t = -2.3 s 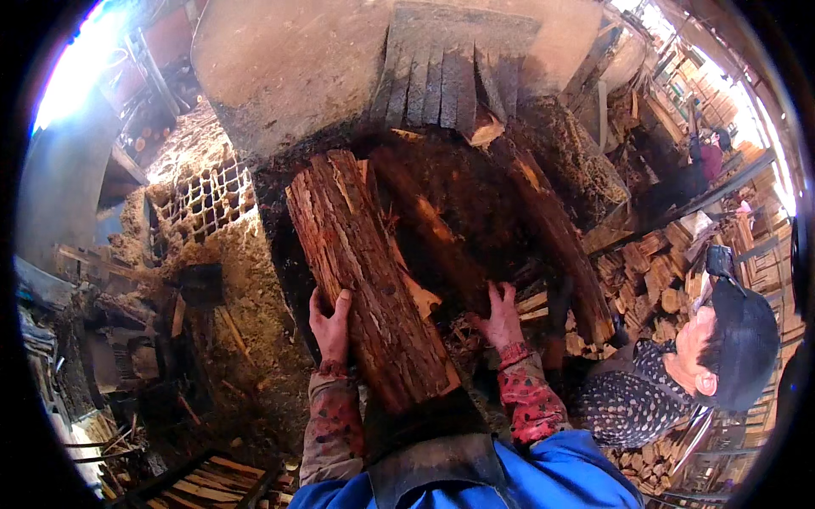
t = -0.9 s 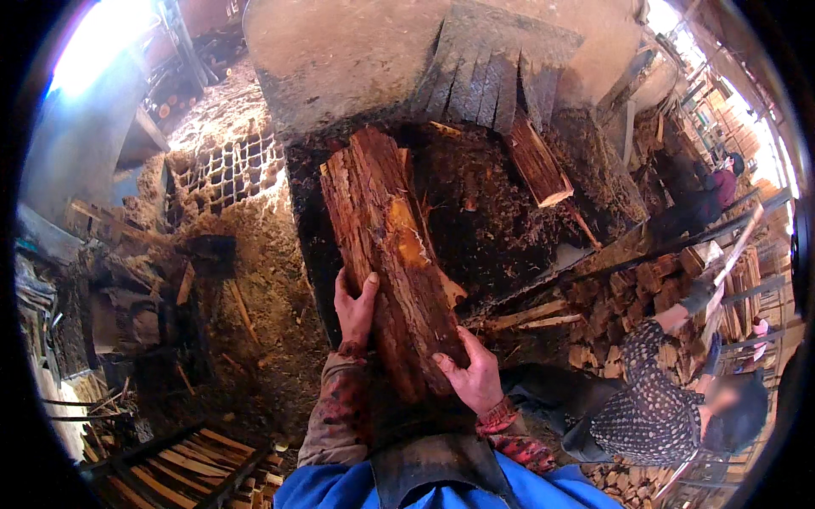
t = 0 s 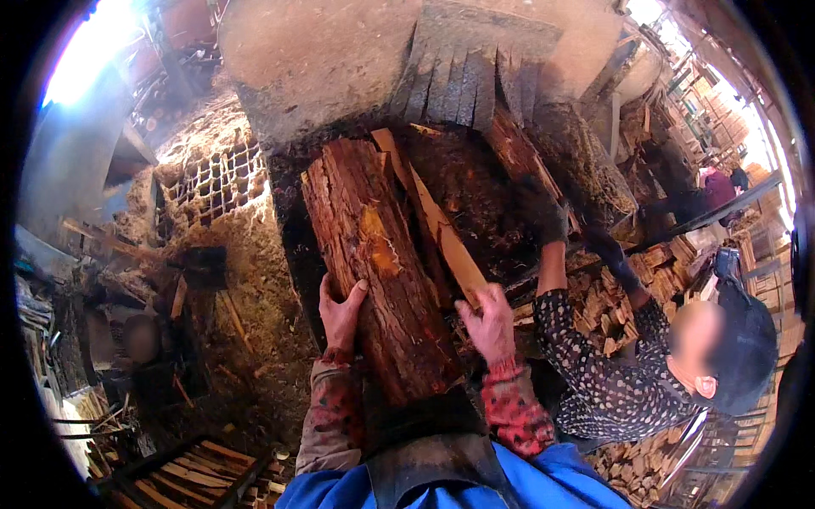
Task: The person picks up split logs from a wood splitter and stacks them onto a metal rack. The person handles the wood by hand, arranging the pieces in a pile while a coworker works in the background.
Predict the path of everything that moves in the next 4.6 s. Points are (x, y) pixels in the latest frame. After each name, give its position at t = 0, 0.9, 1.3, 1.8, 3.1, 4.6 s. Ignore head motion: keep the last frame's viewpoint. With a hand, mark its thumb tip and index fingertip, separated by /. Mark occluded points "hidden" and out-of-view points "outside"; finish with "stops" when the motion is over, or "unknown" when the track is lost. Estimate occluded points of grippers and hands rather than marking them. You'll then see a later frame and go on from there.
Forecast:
thin tapered wood slat: (437, 223) (433, 244) (431, 234) (438, 264) stops
right hand: (462, 305)/(474, 286) (461, 331)/(466, 308) (459, 331)/(465, 309) (464, 320)/(470, 302) (478, 269)/(481, 266) (459, 305)/(470, 284)

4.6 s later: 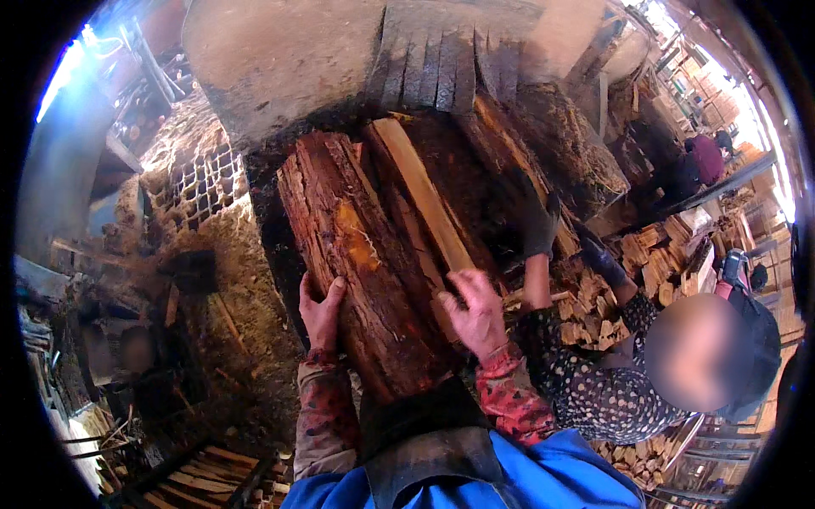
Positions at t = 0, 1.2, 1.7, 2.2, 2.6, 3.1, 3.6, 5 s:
large bark-covered slab stack: (354, 275) (354, 273) (355, 262) (352, 269) (349, 266) (346, 266) (366, 253) hidden
bark slab with orange patch: (365, 257) (367, 255) (374, 233) (374, 233) (374, 233) hidden hidden hidden
pale split log with bark edge: (427, 204) (430, 209) (445, 215) (426, 218) (443, 209) (482, 206) (494, 273) (682, 496)
left hand: (339, 278)/(311, 269) (340, 281)/(314, 271) (333, 280)/(311, 270) (322, 276)/(305, 267) (320, 279)/(303, 270) (321, 276)/(304, 268) (336, 259)/(318, 251) (475, 245)/(439, 240)
right hand: (444, 297)/(455, 275) (484, 286)/(489, 274) (398, 359)/(410, 321) (466, 304)/(468, 296) (487, 281)/(486, 271) (526, 295)/(526, 279) (544, 407)/(554, 379) outside

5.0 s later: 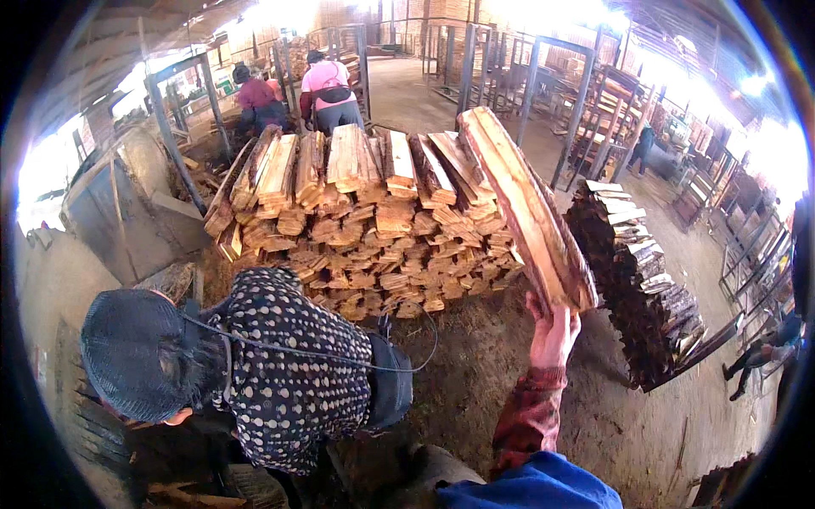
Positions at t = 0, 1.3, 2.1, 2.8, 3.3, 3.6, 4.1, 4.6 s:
reddish sawn log bundle: hidden hidden (130, 412) (125, 425) (113, 482) stops
left hand: (194, 466)/(204, 478) outside outside outside outside outside stops
right hand: (559, 298)/(561, 283) (397, 467)/(403, 469) (243, 460)/(227, 432) (158, 418)/(152, 401) (195, 505)/(184, 492) (212, 507)/(201, 499) (225, 490)/(210, 474) (204, 504)/(192, 496)

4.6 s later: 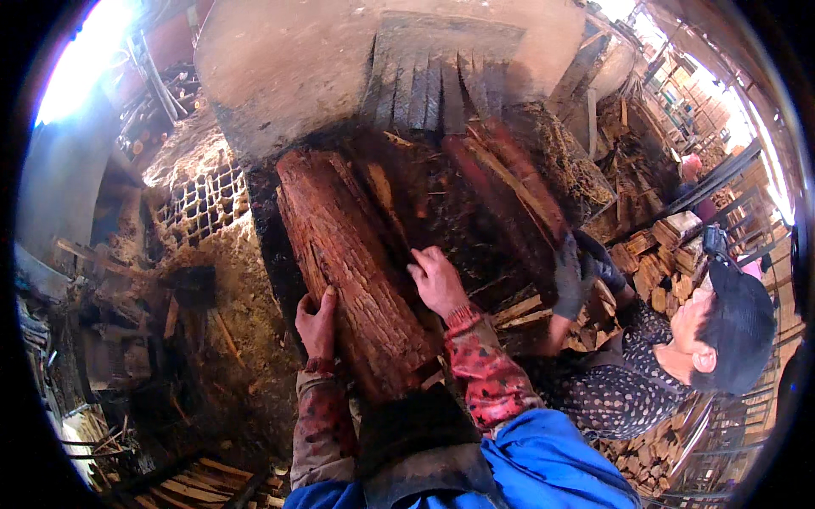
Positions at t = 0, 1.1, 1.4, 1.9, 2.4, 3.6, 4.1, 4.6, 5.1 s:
wide flat tan plank: hidden hidden hidden hidden hidden (453, 191) (427, 216) (431, 226) (388, 216)
right hand: (414, 270)/(416, 250) (483, 287)/(499, 261) (469, 310)/(479, 285) (463, 301)/(474, 278) (512, 228)/(526, 209) (411, 307)/(419, 283) (452, 288)/(465, 257) (453, 266)/(466, 250) (422, 299)/(435, 268)

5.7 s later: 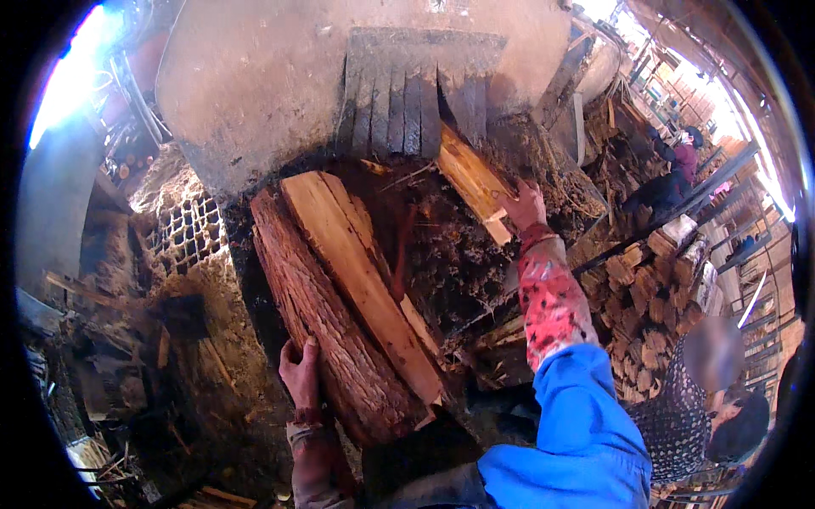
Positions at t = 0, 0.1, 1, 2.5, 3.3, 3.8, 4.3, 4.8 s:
orange sawn log bundle: (475, 181) (470, 185) (478, 232) stops
long pale wood strip: hidden hidden (408, 188) (361, 267) (363, 271) (380, 289) stops
orange-yellow slab: hidden hidden hidden hidden hidden (410, 276) (428, 282) (396, 265)
right hand: (489, 198)/(505, 188) (494, 200)/(507, 197) (423, 341)/(428, 325) (389, 362)/(400, 331) (395, 360)/(408, 332) (428, 338)/(438, 308) (461, 341)/(480, 319) (439, 328)/(444, 312)

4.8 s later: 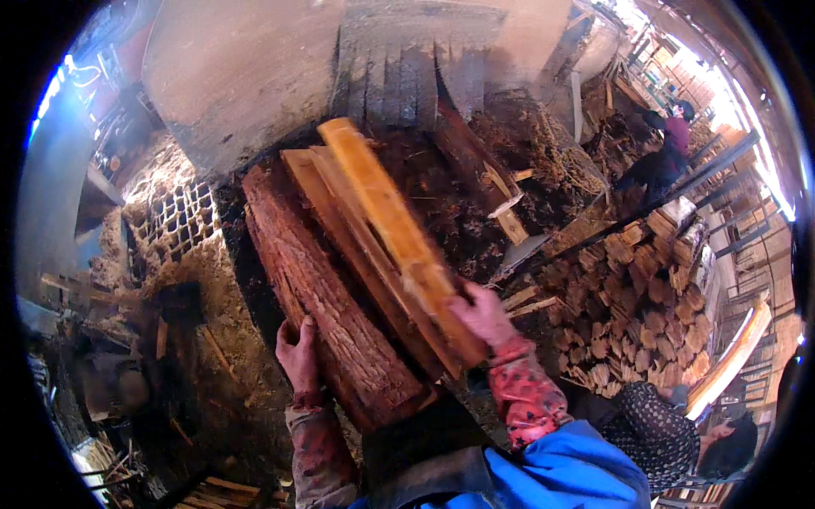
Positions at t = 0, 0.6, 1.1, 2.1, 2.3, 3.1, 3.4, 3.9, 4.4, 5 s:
orange-yellow slab: (401, 235) (378, 252) stops
grey-brown bark slab: (478, 163) (478, 163) (486, 189) (386, 246) (390, 245) (390, 245) (390, 245) (390, 245) hidden hidden
dark red bark slab: hidden (423, 226) (423, 226) (423, 226) (423, 226) (415, 249) (414, 238) (417, 233) (417, 233) hidden
thin tan edging strip: hidden hidden hidden hidden hidden (434, 202) (434, 202) (418, 182) (404, 233) (390, 215)
right hand: (444, 302)/(449, 286) (472, 227)/(488, 216) (506, 236)/(523, 220) (434, 323)/(435, 297) (440, 297)/(446, 276) (455, 299)/(453, 272) (447, 284)/(447, 259) (472, 244)/(468, 221) (438, 262)/(451, 242) (417, 277)/(423, 265)

